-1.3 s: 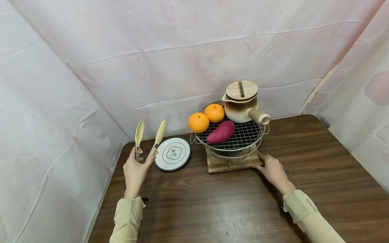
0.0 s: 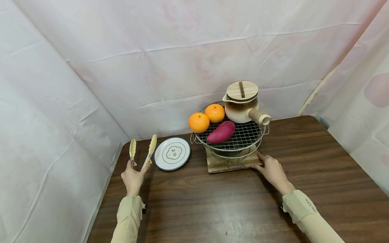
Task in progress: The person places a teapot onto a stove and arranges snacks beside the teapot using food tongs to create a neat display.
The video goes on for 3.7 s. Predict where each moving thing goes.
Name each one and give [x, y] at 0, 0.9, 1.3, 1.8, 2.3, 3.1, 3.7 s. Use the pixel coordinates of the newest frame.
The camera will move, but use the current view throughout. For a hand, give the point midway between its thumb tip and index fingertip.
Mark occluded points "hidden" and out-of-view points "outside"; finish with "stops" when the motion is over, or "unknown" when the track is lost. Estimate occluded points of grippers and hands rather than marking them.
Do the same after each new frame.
metal tongs with yellow tips: [148, 157] [150, 161] [150, 162] [150, 164] [150, 164] [149, 164] [134, 174]
left hand: [138, 164] [139, 168] [140, 170] [138, 170] [138, 171] [137, 171] [151, 161]

